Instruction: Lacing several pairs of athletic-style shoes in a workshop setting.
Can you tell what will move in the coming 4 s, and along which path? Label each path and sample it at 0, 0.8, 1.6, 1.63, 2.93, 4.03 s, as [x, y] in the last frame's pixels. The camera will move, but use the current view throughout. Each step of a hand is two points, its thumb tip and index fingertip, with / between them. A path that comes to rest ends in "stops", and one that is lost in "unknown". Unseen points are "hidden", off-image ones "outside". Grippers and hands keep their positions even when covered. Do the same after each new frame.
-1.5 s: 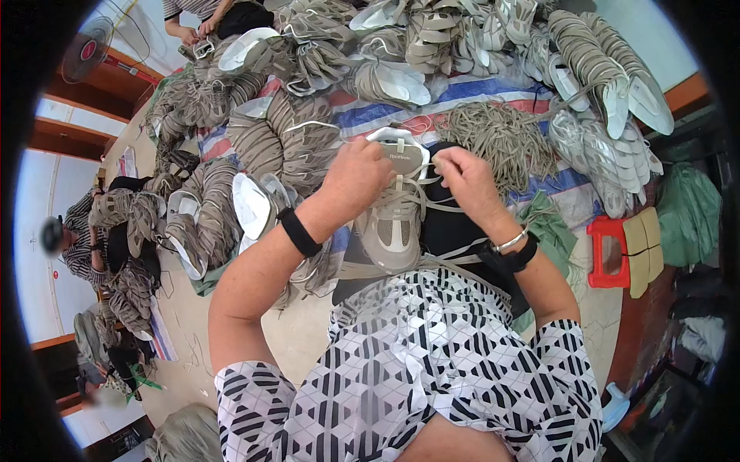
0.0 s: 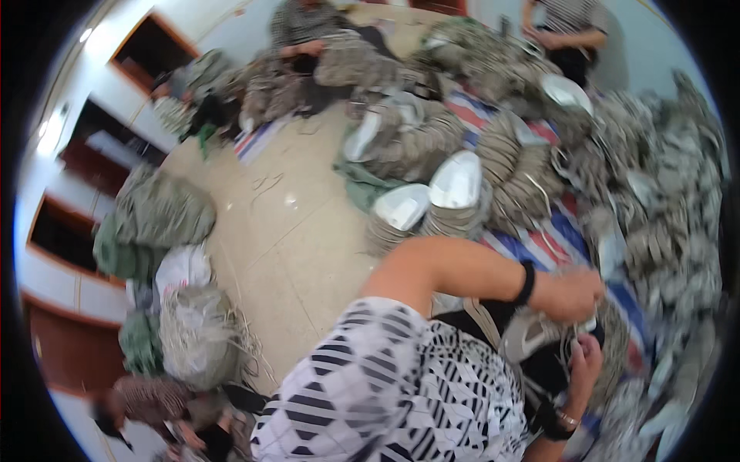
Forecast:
nested stack of taupe sneaker uppers: [541, 328] [529, 306] [536, 311] [536, 310] [548, 312] [548, 312]
flat taupe shoelace: [557, 331] [565, 308] [563, 314] [563, 314] [570, 313] [564, 314]
left hand: [580, 315]/[581, 308] [490, 135]/[495, 141] [566, 301]/[574, 300] [573, 300]/[581, 298] [567, 219]/[572, 214] [561, 272]/[566, 267]
right hand: [579, 342]/[576, 345] [611, 429]/[600, 435] [574, 330]/[573, 330] [573, 330]/[572, 330] [569, 341]/[573, 333] [587, 331]/[584, 331]

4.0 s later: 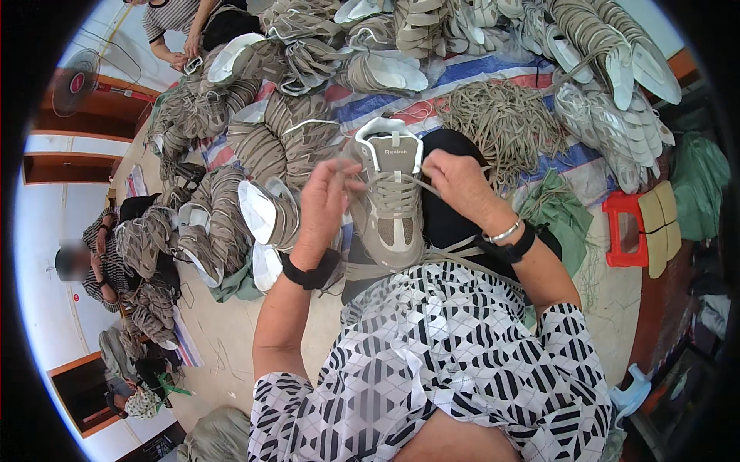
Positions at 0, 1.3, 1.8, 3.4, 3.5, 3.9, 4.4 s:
nested stack of taupe sneaker uppers: [390, 199] [391, 195] [394, 204] [385, 200] [385, 200] [381, 215] [370, 192]
flat taupe shoelace: [397, 185] [396, 184] [401, 190] [395, 182] [394, 183] [385, 199] [375, 177]
left hand: [344, 173]/[348, 160] [367, 171]/[364, 167] [383, 173]/[385, 165] [374, 171]/[379, 157] [374, 170]/[379, 157] [372, 183]/[374, 177] [352, 174]/[358, 167]
right hand: [435, 162]/[435, 163] [426, 168]/[424, 161] [434, 177]/[423, 176] [490, 100]/[486, 92] [469, 113]/[466, 108] [391, 180]/[391, 174] [423, 101]/[424, 111]

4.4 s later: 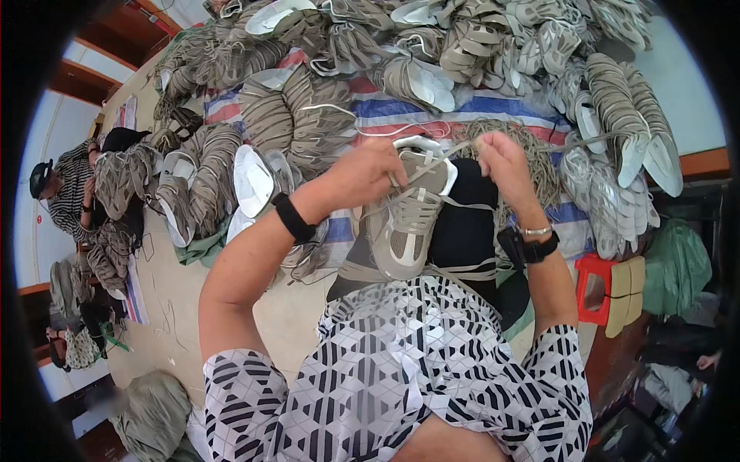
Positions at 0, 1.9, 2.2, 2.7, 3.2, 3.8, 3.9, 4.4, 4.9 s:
flat taupe shoelace: [414, 196] [424, 193] [418, 201] [423, 206] [423, 210] [424, 209] [422, 213] [469, 215] [452, 219]
left hand: [395, 186]/[402, 182] [245, 130]/[252, 131] [248, 148]/[251, 139] [391, 187]/[393, 194] [400, 188]/[394, 198] [400, 193]/[412, 182] [403, 197]/[409, 187] [497, 71]/[485, 71] [415, 140]/[418, 154]
right hand: [482, 143]/[478, 151] [617, 242]/[613, 240] [492, 195]/[489, 181] [459, 203]/[461, 206] [462, 208]/[457, 206] [456, 202]/[456, 197] [449, 202]/[455, 200] [471, 125]/[457, 117] [560, 188]/[543, 195]

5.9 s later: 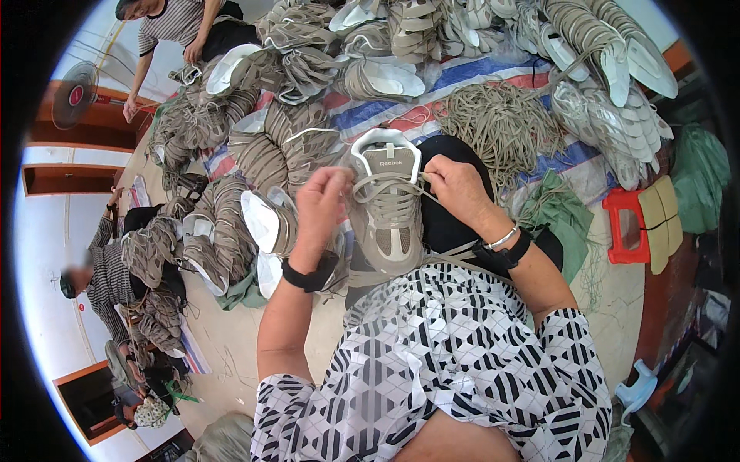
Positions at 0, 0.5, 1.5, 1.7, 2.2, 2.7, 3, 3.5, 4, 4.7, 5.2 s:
nested stack of taupe sneaker uppers: [387, 206] [387, 207] [389, 203] [385, 207] [383, 210] [382, 208] [386, 207] [381, 207] [366, 209] [380, 208] [242, 273]
flat taupe shoelace: [391, 191] [390, 195] [392, 195] [390, 199] [388, 200] [387, 196] [390, 196] [384, 197] [346, 205] [391, 197] hidden
left hand: [332, 170]/[339, 170] [358, 179]/[361, 189] [359, 176]/[361, 180] [359, 175]/[359, 180] [358, 173]/[355, 184] [346, 184]/[357, 193] [354, 183]/[360, 190] [335, 184]/[342, 186] [315, 170]/[326, 158] [338, 153]/[354, 150] [184, 239]/[213, 230]
right hand: [429, 175]/[431, 175] [426, 172]/[420, 163] [414, 89]/[414, 85] [378, 163]/[371, 157] [382, 171]/[381, 168] [441, 160]/[440, 168] [426, 191]/[433, 204] [415, 192]/[416, 198] [420, 180]/[408, 178] [386, 139]/[376, 139] [238, 223]/[204, 201]

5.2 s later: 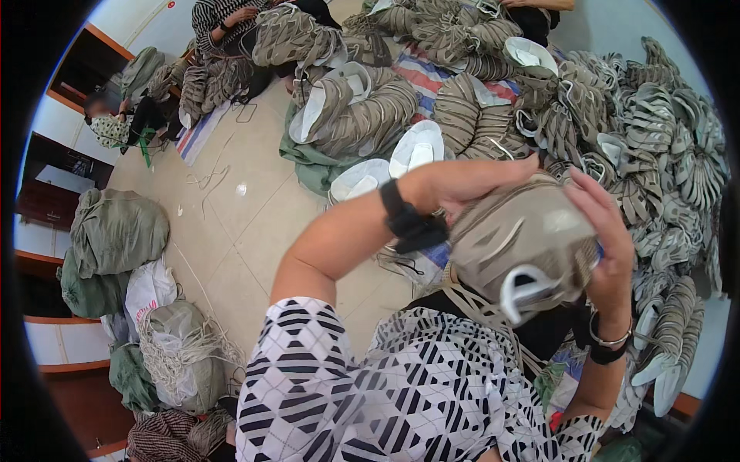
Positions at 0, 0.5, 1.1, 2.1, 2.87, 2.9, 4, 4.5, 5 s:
nested stack of taupe sneaker uppers: [524, 246] [352, 117] [358, 166] [379, 172] stops
nested stack of taupe sneaker uppers: hidden [525, 237] [525, 237] [530, 273] [614, 268] [613, 267] [547, 304] [553, 302] [548, 311]
left hand: [533, 155]/[547, 191] [370, 168]/[373, 154] [354, 205]/[350, 188] [518, 289]/[531, 266] [541, 294]/[563, 272] [541, 296]/[564, 273] [568, 302]/[583, 252] [548, 295]/[577, 256] [550, 299]/[578, 261]
right hand: [576, 232]/[579, 180] [558, 256]/[570, 228] [569, 296]/[580, 282] [515, 255]/[523, 246] [640, 270]/[637, 258] [646, 272]/[644, 260] [594, 265]/[590, 265] [576, 292]/[580, 282] [567, 296]/[571, 287]

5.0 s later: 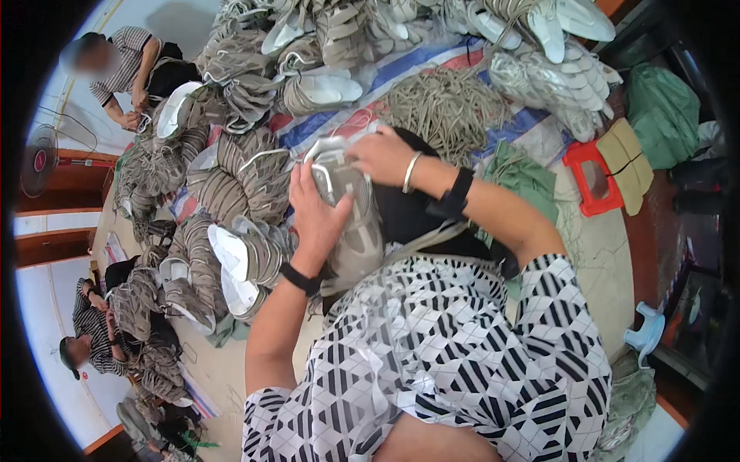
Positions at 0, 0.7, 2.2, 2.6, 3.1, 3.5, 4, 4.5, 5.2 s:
nested stack of taupe sneaker uppers: [347, 214] [346, 210] [328, 206] [328, 206] [328, 206] [338, 210] [339, 218] [342, 209] [338, 210]
flat taupe shoelace: hidden [409, 252] [395, 207] [383, 200] [388, 249] [409, 147] [362, 167] [366, 212] [362, 215]
left hand: [348, 196]/[307, 160] [369, 223]/[368, 209] [269, 310]/[280, 323] [213, 295]/[223, 302] [356, 227]/[353, 227] [315, 173]/[304, 153] [327, 188]/[303, 157] [335, 207]/[302, 175] [336, 204]/[323, 174]
right hand: [360, 167]/[354, 158] [422, 242]/[420, 237] [635, 51]/[613, 22] [600, 102]/[600, 102] [348, 224]/[343, 224] [388, 148]/[390, 145] [351, 167]/[353, 167] [368, 209]/[368, 207] [362, 213]/[364, 213]

